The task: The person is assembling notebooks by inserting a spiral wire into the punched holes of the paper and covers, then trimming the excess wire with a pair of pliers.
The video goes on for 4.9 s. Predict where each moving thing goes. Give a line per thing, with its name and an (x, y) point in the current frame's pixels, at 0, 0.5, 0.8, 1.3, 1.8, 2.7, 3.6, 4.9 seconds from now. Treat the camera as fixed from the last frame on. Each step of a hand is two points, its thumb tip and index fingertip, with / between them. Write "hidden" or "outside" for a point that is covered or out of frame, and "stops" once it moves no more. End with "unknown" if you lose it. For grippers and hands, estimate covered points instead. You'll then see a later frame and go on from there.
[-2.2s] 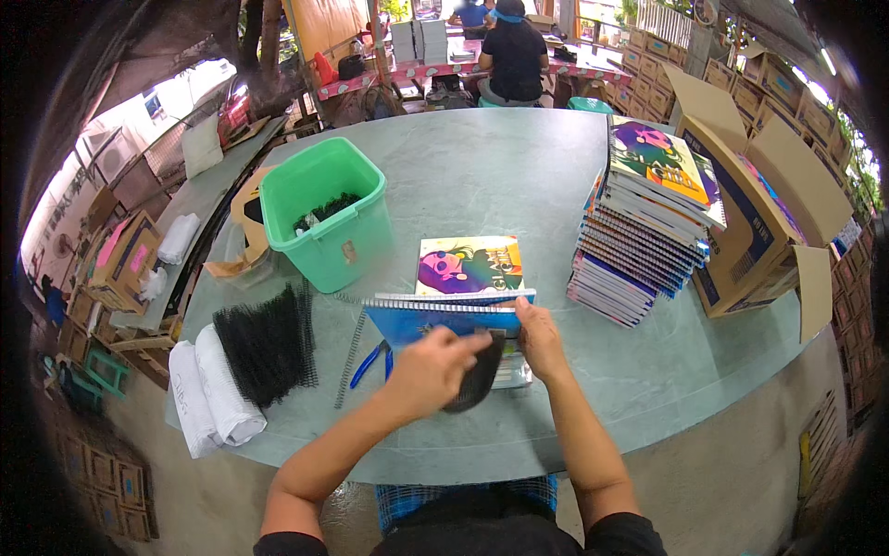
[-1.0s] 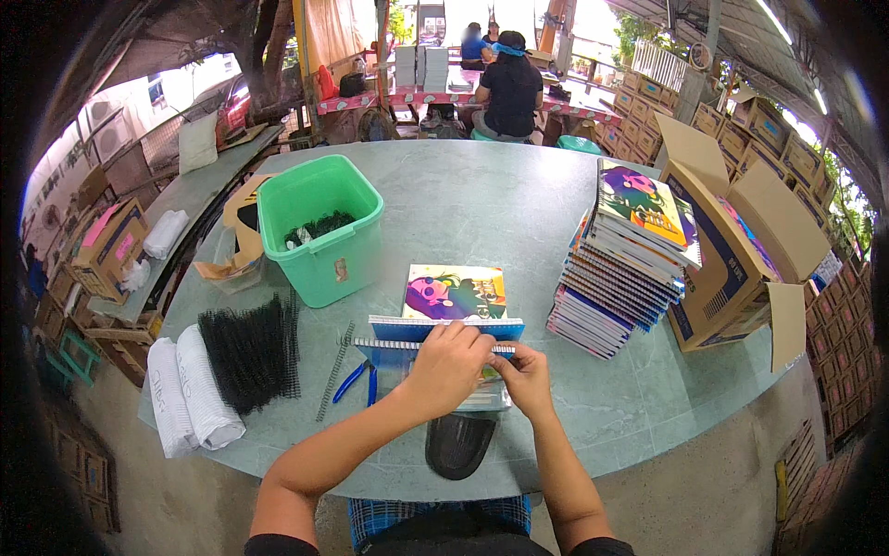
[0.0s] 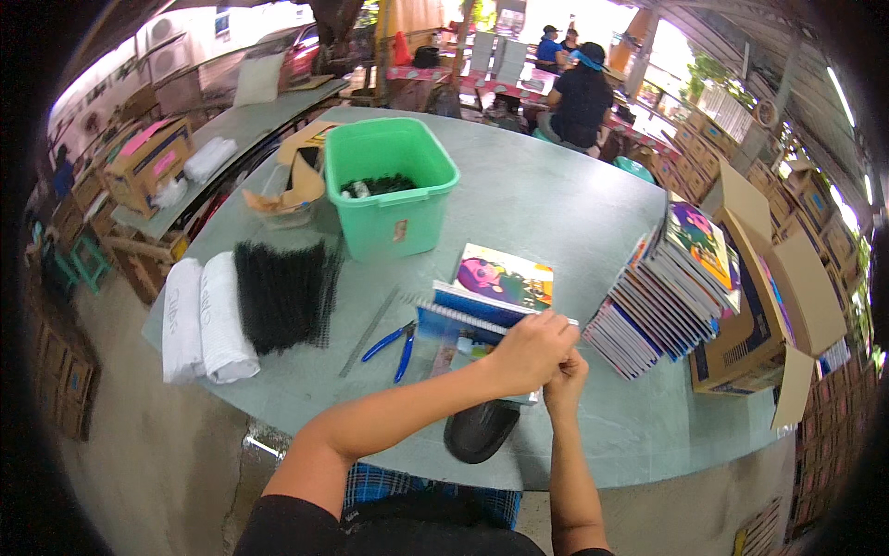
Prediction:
blue-handled pliers: (397, 346) (397, 346) (397, 346) (385, 332) (403, 314) (404, 324) (399, 360) (395, 367)
blue-backed cartoon notebook: (472, 338) (469, 325) (470, 322) (484, 324) (487, 325) (481, 333) (594, 212) (700, 242)
left hand: (560, 356)/(564, 344) (562, 351)/(566, 339) (543, 373)/(541, 356) (390, 347)/(381, 334) (419, 320)/(413, 310) (417, 334)/(411, 330) (392, 375)/(394, 348) (537, 306)/(546, 264)
right hand: (546, 351)/(543, 346) (550, 347)/(546, 348) (553, 354)/(552, 343) (432, 297)/(428, 276) (427, 305)/(407, 292) (428, 312)/(433, 300) (651, 214)/(658, 190) (726, 262)/(722, 263)

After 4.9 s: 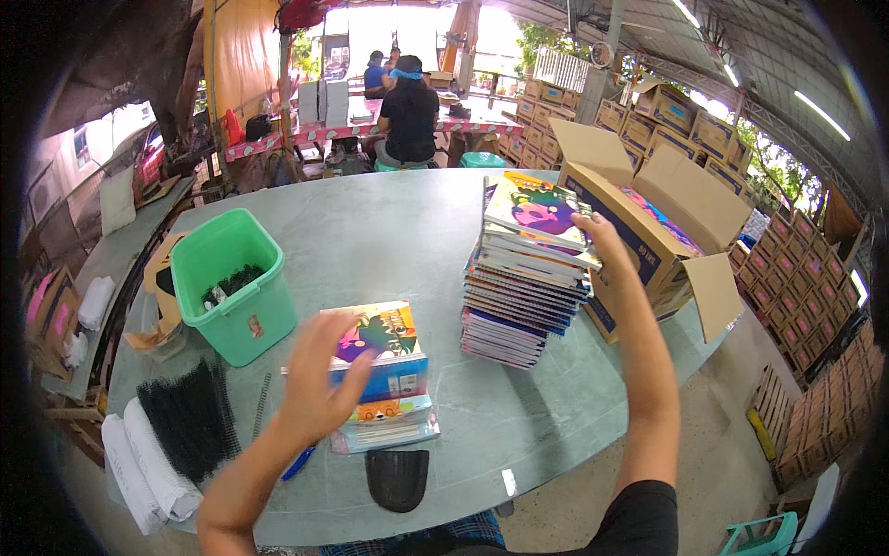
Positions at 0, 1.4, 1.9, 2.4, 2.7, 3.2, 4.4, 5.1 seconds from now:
black rubber pad: (397, 478) (397, 478) (397, 478) (397, 478) (397, 478) (397, 478) (348, 477) (291, 436)
blue-backed cartoon notebook: (382, 378) (382, 378) (359, 384) (361, 386) (359, 389) (352, 395) stops
black spiral coil: (261, 404) (261, 404) (211, 414) (267, 399) (280, 408) (285, 404) (257, 394) (271, 402)
left hand: (365, 361)/(354, 320) (239, 335)/(233, 327) (205, 410)/(202, 404) (283, 410)/(273, 396) (288, 408)/(279, 402) (286, 409)/(274, 394) (344, 456)/(325, 439) (273, 428)/(268, 402)
right hand: (575, 214)/(573, 215) (543, 289)/(543, 270) (315, 374)/(308, 363) (302, 408)/(308, 386) (300, 399)/(303, 387) (310, 401)/(300, 387) (338, 378)/(331, 360) (324, 387)/(331, 381)

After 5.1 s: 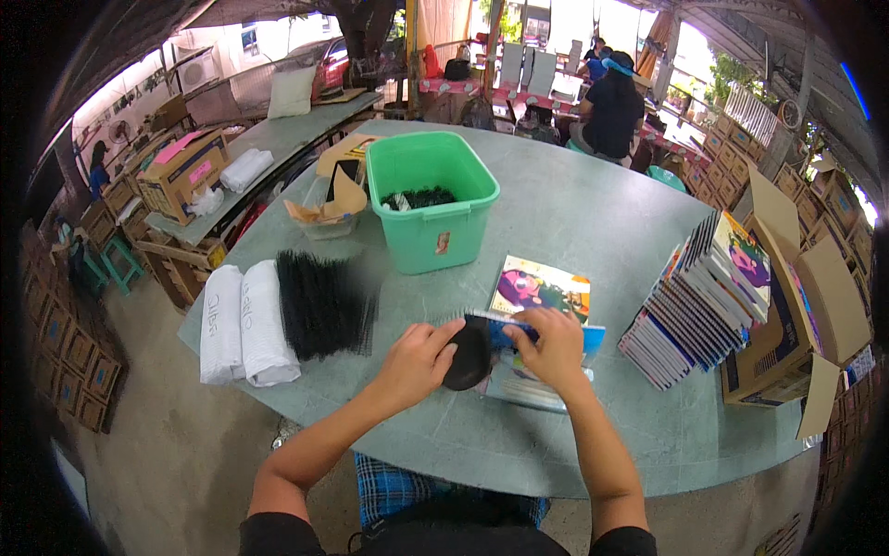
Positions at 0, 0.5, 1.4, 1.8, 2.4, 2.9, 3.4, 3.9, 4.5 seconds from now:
black rubber pad: (467, 356) (462, 415) (446, 401) (446, 401) (459, 339) (469, 390) (484, 375) (507, 332) (539, 348)
blue-backed cartoon notebook: (535, 336) (525, 333) (539, 338) (538, 339) (531, 339) (526, 343) (523, 340) (536, 342) (548, 351)
black spiral coil: (451, 317) (425, 327) (454, 316) (439, 312) (479, 309) (466, 314) (505, 311) (527, 312) hidden
left hand: (445, 341)/(456, 316) (462, 390)/(471, 374) (458, 326)/(456, 313) (454, 379)/(449, 360) (443, 320)/(459, 289) (456, 353)/(475, 339) (472, 353)/(484, 337) (477, 319)/(492, 292) (503, 332)/(518, 308)
right hand: (511, 325)/(518, 322) (514, 324)/(518, 319) (485, 321)/(482, 316) (479, 318)/(481, 304) (516, 331)/(518, 320) (519, 333)/(517, 321) (536, 340)/(536, 325) (558, 350)/(560, 335) (559, 355)/(560, 338)

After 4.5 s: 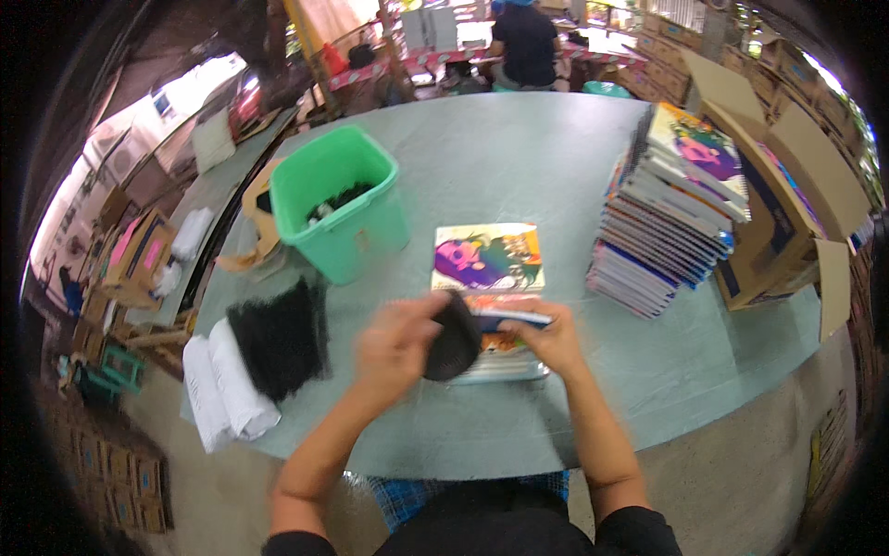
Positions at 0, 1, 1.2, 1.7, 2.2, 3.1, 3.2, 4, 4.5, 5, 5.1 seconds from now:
black rubber pad: (453, 338) (500, 419) (484, 415) stops
blue-backed cartoon notebook: (497, 320) (449, 318) (439, 328) (458, 325) (461, 324) (452, 326) (454, 321) (473, 321) (482, 318) (476, 325) (483, 321)
black spiral coil: hidden (439, 305) (429, 317) (403, 321) (406, 317) (403, 318) (409, 306) (482, 311) (491, 307) (396, 328) (410, 311)
left hand: (418, 329)/(423, 299) (491, 396)/(502, 375) (482, 380)/(485, 356) (489, 324)/(492, 298) (498, 325)/(500, 303) (499, 324)/(499, 301) (506, 324)/(503, 301) (490, 321)/(479, 295) (490, 314)/(481, 301) (500, 320)/(489, 309) (500, 318)/(489, 303)
right hand: (500, 327)/(496, 307) (502, 316)/(486, 301) (486, 323)/(485, 303) (501, 326)/(503, 305) (505, 324)/(506, 303) (503, 325)/(506, 306) (500, 324)/(507, 305) (506, 315)/(505, 304) (514, 315)/(510, 296) (521, 316)/(517, 299) (521, 313)/(519, 295)

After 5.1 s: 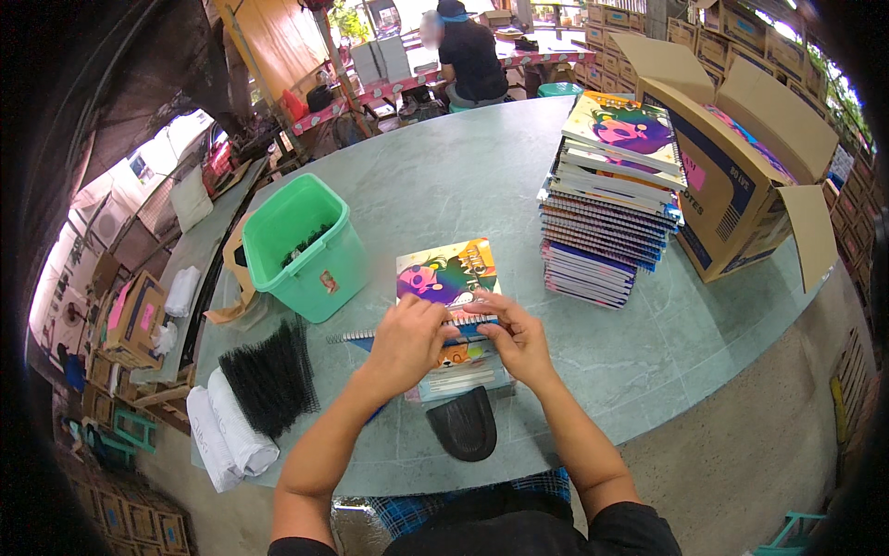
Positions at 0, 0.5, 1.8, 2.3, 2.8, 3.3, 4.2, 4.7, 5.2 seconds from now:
blue-handled pliers: (375, 413) (375, 413) (337, 367) (325, 365) (334, 377) (324, 399) (373, 386) (375, 389) (368, 385)
blue-backed cartoon notebook: (442, 336) (410, 339) (401, 338) (408, 341) (402, 345) (416, 330) (618, 123) stops
black spiral coil: (372, 335) (403, 326) (410, 316) (451, 318) (416, 326) (413, 306) hidden hidden hidden
left hand: (456, 332)/(446, 319) (491, 337)/(495, 314) (357, 375)/(364, 359) (353, 363)/(356, 368) (352, 367)/(366, 367) (348, 395)/(349, 387) (393, 396)/(372, 379) (398, 398)/(377, 380) (399, 402)/(377, 381)
right hand: (478, 324)/(473, 307) (497, 334)/(491, 321) (357, 329)/(334, 325) (361, 334)/(351, 325) (353, 329)/(350, 311) (462, 322)/(451, 289) (578, 155)/(576, 126) (452, 312)/(426, 289) (435, 320)/(409, 307)

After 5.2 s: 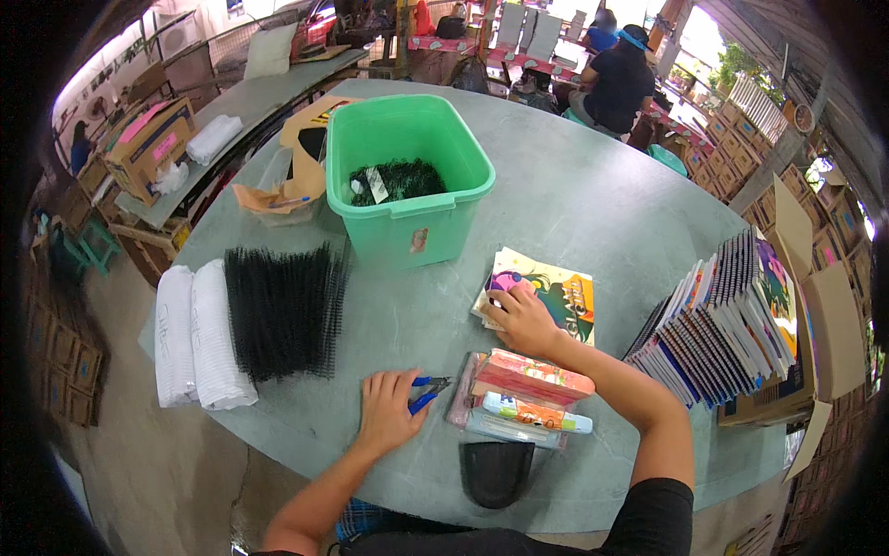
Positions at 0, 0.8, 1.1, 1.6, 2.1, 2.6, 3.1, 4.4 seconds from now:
blue-handled pliers: (426, 389) (428, 427) stops
bunch of unbound notebooks: (542, 295) (561, 304) (551, 357) (564, 372) (555, 367) (538, 360) (534, 364) (556, 358)
black spiral coil: hidden hidden hidden hidden hidden hidden (336, 313) (452, 352)
left hand: (428, 404)/(418, 373) (438, 383)/(429, 346) (487, 340)/(497, 315) (504, 372)/(501, 323) (500, 307)/(497, 287) (360, 325)/(341, 318) (333, 306)/(326, 309) (449, 363)/(442, 356)
right hand: (500, 333)/(486, 307) (540, 325)/(519, 301) (572, 355)/(600, 315) (588, 402)/(597, 382) (617, 341)/(622, 330) (619, 349)/(604, 342) (600, 343)/(608, 325) (472, 360)/(477, 345)

